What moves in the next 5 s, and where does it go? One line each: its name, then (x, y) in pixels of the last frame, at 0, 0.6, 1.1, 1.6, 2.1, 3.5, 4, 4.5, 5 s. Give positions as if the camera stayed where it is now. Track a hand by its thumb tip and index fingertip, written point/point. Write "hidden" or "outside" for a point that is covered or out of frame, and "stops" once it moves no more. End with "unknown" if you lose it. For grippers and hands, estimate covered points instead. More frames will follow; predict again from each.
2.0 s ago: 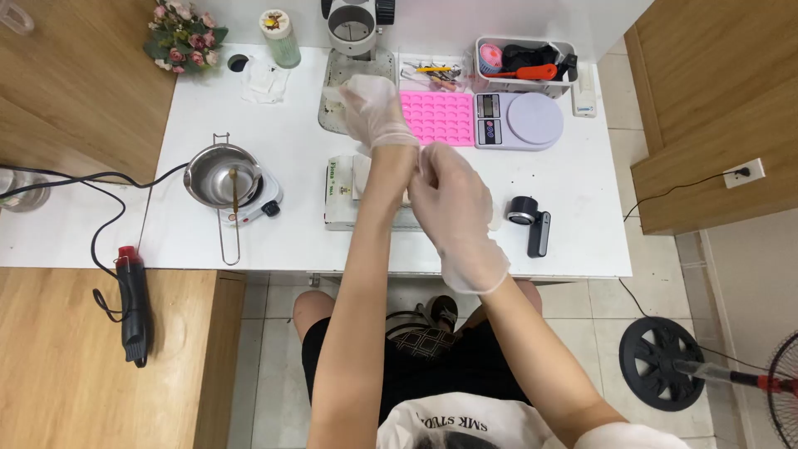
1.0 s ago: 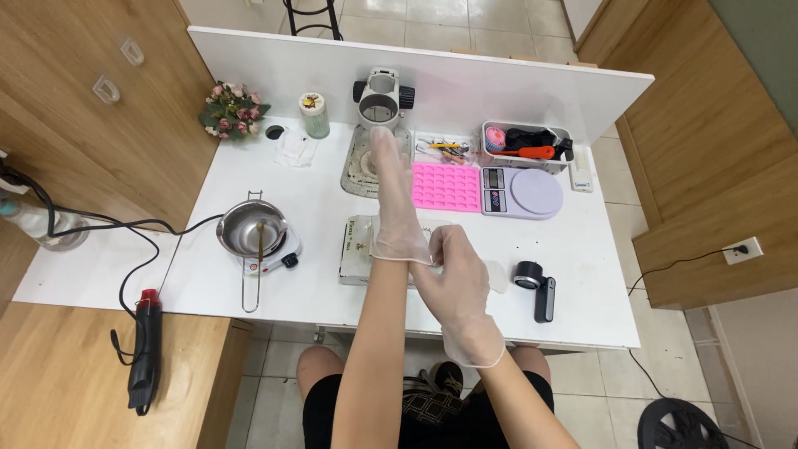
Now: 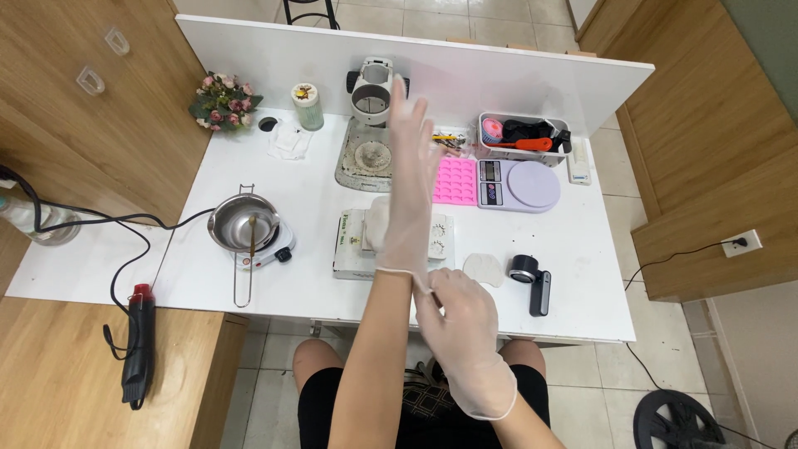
black handheld magnifier: (531, 277) (531, 277) (531, 277) (531, 277) (531, 277) (529, 267) (536, 278) (509, 254) (480, 240)
left hand: (375, 118)/(398, 84) (480, 174)/(489, 105) (473, 195)/(479, 138) (481, 210)/(449, 158) (411, 200)/(412, 178) (394, 282)/(363, 253) (416, 259)/(400, 211) (416, 254)/(398, 207) (432, 240)/(401, 201)
right hand: (420, 289)/(429, 294) (440, 300)/(451, 309) (431, 262)/(434, 250) (422, 286)/(439, 264) (407, 342)/(427, 347) (529, 285)/(556, 286) (535, 288)/(554, 293) (511, 261)/(508, 260) (476, 249)/(460, 247)

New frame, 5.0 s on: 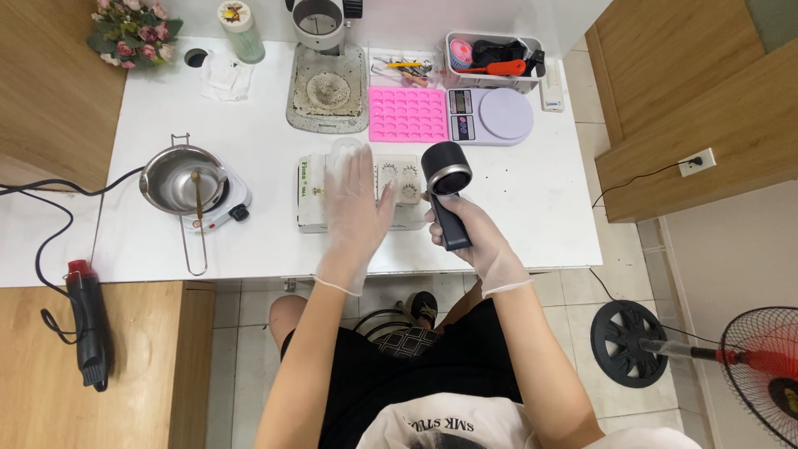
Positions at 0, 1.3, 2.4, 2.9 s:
black handheld magnifier: (448, 185) (417, 191) (410, 130) (410, 128)
left hand: (395, 189)/(357, 147) (423, 183)/(406, 162) (377, 171)/(330, 124) (653, 386)/(578, 296)
right hand: (444, 196)/(427, 195) (421, 206)/(418, 205) (399, 143)/(405, 137) (399, 147)/(405, 144)

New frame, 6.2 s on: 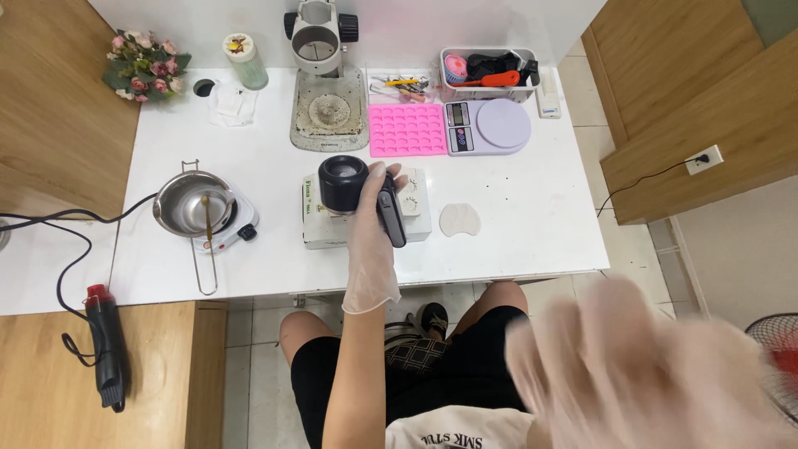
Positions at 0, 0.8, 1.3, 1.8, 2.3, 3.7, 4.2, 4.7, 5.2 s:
black handheld magnifier: (360, 192) (319, 227) (367, 211) (388, 163) (378, 157) (373, 179) (376, 179) stops
white four-cavity mold: (408, 196) (426, 202) (465, 219) (497, 232) stops
translucent white oval silicone mold: (344, 184) (344, 184) (350, 188) (356, 192) (355, 188) (364, 197) stops
left hand: (377, 174)/(383, 165) (339, 208)/(337, 199) (389, 196)/(390, 190) (406, 215)/(354, 175) (379, 202)/(327, 176) (389, 221)/(342, 169) stops

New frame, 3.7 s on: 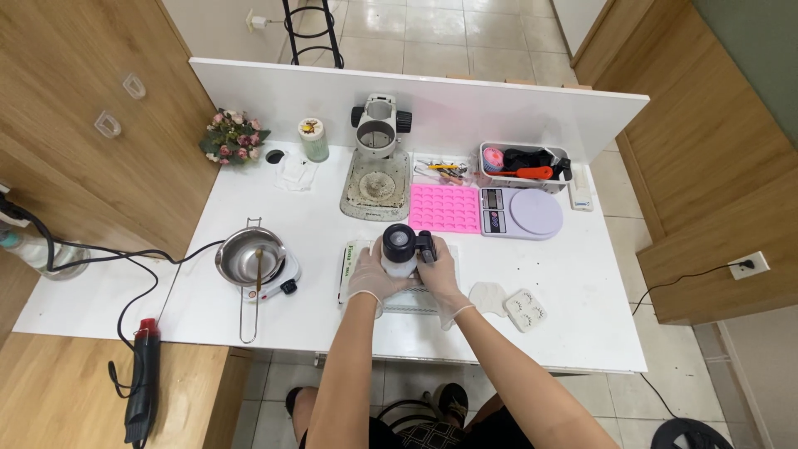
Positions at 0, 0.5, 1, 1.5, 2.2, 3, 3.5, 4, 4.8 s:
black handheld magnifier: (407, 244) (410, 244) (413, 243) (412, 245) (411, 247) (445, 221) (422, 227) (411, 245) (415, 238)

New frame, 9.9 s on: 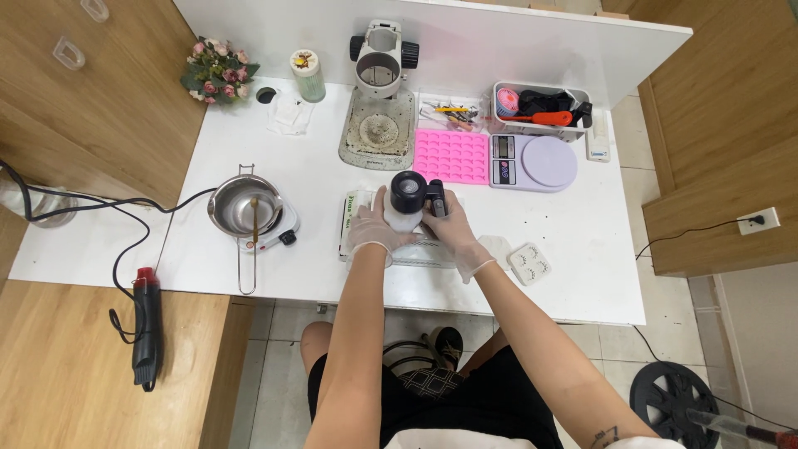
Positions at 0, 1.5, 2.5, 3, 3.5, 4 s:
left hand: (419, 243)/(379, 185) (418, 244)/(377, 185) (426, 211)/(375, 181) (433, 214)/(396, 180) (423, 210)/(396, 182) (418, 212)/(393, 185)

